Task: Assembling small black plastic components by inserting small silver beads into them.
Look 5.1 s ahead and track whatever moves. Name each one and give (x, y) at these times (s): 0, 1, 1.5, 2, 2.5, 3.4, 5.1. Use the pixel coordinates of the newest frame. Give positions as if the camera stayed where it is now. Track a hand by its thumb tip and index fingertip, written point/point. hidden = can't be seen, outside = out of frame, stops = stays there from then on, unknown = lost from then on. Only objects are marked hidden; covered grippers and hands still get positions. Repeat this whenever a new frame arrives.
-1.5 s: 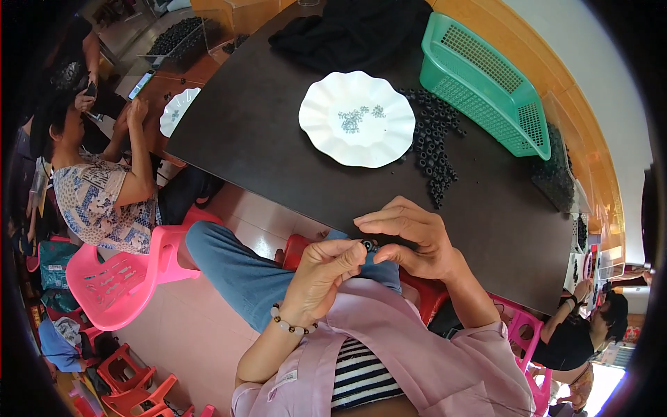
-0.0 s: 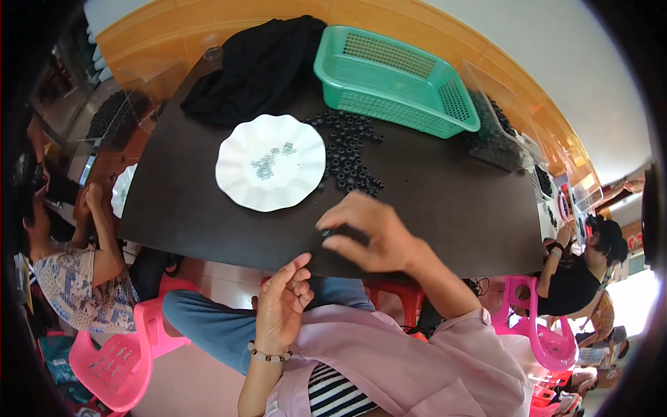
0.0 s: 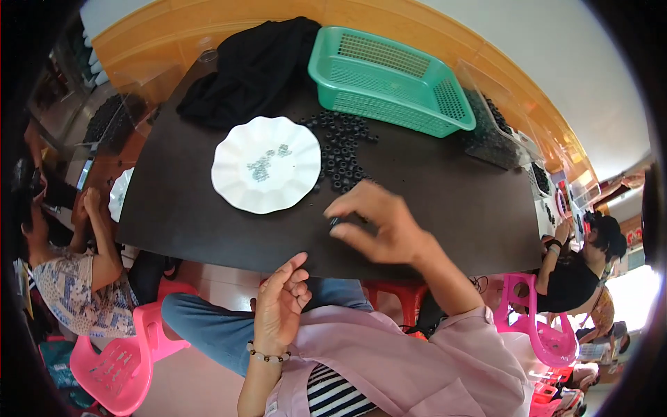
left hand: (286, 267)/(300, 260) (282, 267)/(294, 255) (284, 267)/(299, 255) (281, 269)/(298, 258) (295, 264)/(313, 255) (310, 257)/(323, 251) (293, 273)/(310, 262)
right hand: (344, 229)/(340, 214) (503, 123)/(500, 129) (503, 125)/(504, 119) (371, 135)/(365, 125) (370, 135)/(366, 127) (317, 263)/(306, 248) (312, 276)/(298, 262)

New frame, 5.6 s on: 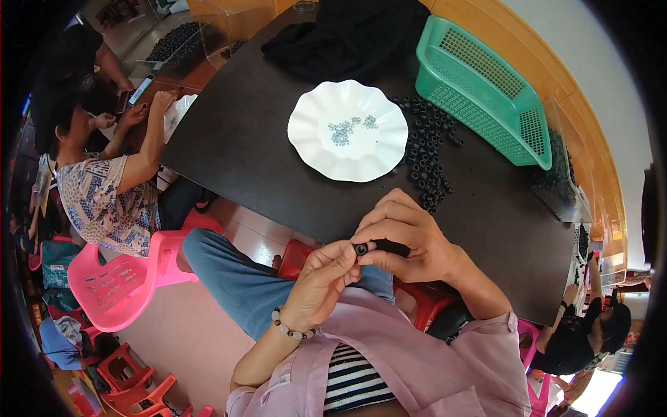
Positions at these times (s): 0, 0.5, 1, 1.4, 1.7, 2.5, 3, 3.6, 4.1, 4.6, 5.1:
small black plastic component: (361, 249) (361, 247) (384, 253) (386, 246) (365, 239) (359, 234) (356, 232) (362, 236) (352, 235) stops
left hand: (347, 249)/(363, 246) (346, 246)/(361, 245) (370, 249)/(385, 246) (375, 243)/(390, 243) (359, 236)/(372, 241) unknown
right hand: (366, 258)/(360, 240) (366, 258)/(359, 238) (391, 263)/(385, 240) (394, 257)/(388, 233) (422, 219)/(422, 198) (446, 209)/(444, 199) (454, 200)/(453, 195) (422, 161)/(422, 156) (377, 128)/(376, 122) (377, 137)/(375, 131) (375, 145)/(375, 138)

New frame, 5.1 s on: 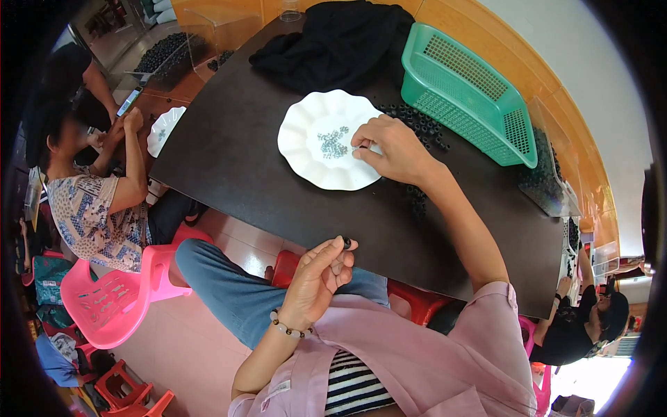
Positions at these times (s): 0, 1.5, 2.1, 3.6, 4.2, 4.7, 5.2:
small black plastic component: (346, 243) (361, 240) (355, 236) (360, 241) (365, 235) (426, 207) (425, 216)
tiny black plastic insert: hidden hidden (394, 210) (386, 217) (425, 209) (460, 202) (452, 214)
left hand: (334, 239)/(354, 245) (356, 242)/(366, 248) (351, 237)/(365, 239) (350, 240)/(367, 243) (364, 234)/(370, 228) (427, 200)/(429, 204) (414, 210)/(419, 204)
right hand: (362, 153)/(362, 146) (375, 241)/(367, 231) (399, 212)/(399, 208) (392, 217)/(385, 212) (404, 221)/(400, 210) (464, 211)/(460, 201) (453, 223)/(447, 215)

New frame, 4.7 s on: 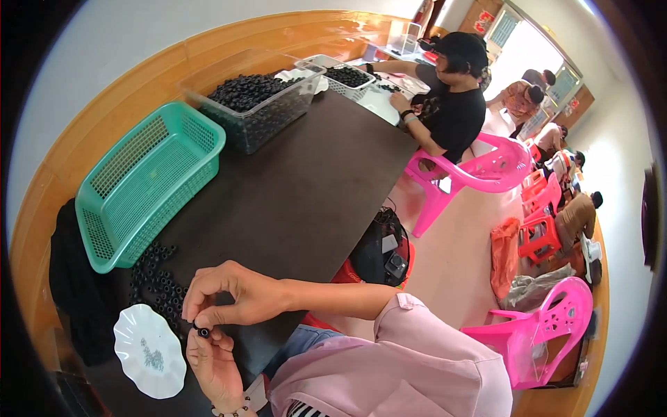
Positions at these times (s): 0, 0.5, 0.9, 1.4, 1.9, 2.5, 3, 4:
small black plastic component: (204, 333) (212, 336) (218, 338) (226, 341) (227, 344) (227, 346) (228, 346) (247, 360)
tiny black plastic insert: (195, 325) (207, 330) (215, 333) (226, 336) (232, 340) (230, 342) (231, 345) hidden
left hand: (196, 336)/(204, 323) (207, 340)/(210, 315) (212, 344)/(219, 326) (219, 349)/(230, 340) (218, 351)/(231, 347) (221, 354)/(231, 347) (223, 354)/(234, 349) (248, 363)/(253, 362)
right hand: (203, 325)/(196, 319) (214, 333)/(210, 328) (224, 336)/(213, 333) (231, 333)/(222, 329) (236, 343)/(230, 336) (234, 344)/(227, 337) (236, 348)/(228, 340) (253, 367)/(233, 364)

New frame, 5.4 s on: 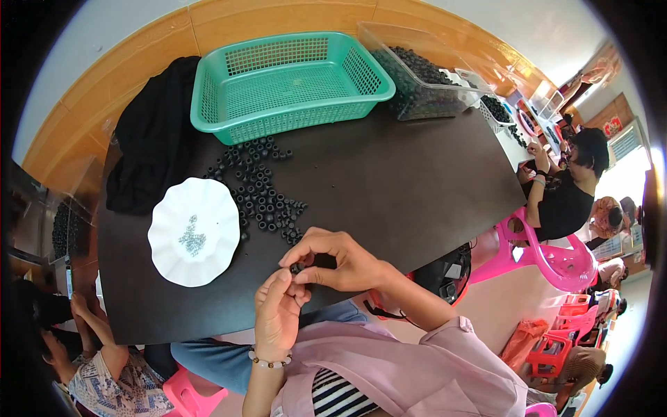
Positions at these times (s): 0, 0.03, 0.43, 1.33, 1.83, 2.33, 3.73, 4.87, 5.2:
small black plastic component: (295, 269) (298, 265) (376, 102) hidden hidden hidden hidden hidden hidden
small black plastic component: hidden hidden hidden (287, 153) (283, 153) (281, 187) (284, 279) (268, 277) (271, 278)
right hand: (300, 280)/(289, 264) (303, 276)/(292, 260) (382, 111)/(380, 98) (325, 140)/(323, 128) (289, 159)/(288, 144) (291, 192)/(286, 177) (296, 286)/(281, 271) (331, 205)/(323, 197) (320, 212)/(311, 207)

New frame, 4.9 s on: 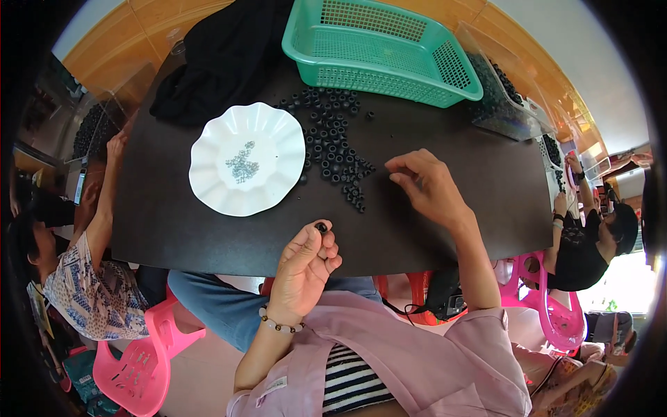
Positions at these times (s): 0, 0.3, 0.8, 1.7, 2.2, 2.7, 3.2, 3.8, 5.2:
small black plastic component: (321, 227) (323, 230) (327, 235) (298, 231) (300, 231) (284, 226) (296, 236) stops
left hand: (314, 229)/(330, 227) (313, 230)/(329, 228) (319, 236)/(335, 231) (292, 232)/(309, 226) (295, 231)/(311, 225) (280, 229)/(297, 222) (286, 238)/(304, 237) (289, 245)/(306, 240) (291, 244)/(304, 238)
right hand: (398, 178)/(393, 168) (386, 181)/(380, 173) (345, 172)/(337, 164) (276, 147)/(265, 141) (254, 139)/(255, 136) (275, 163)/(269, 160) (304, 234)/(297, 230) (308, 239)/(300, 231) (307, 233)/(303, 228)

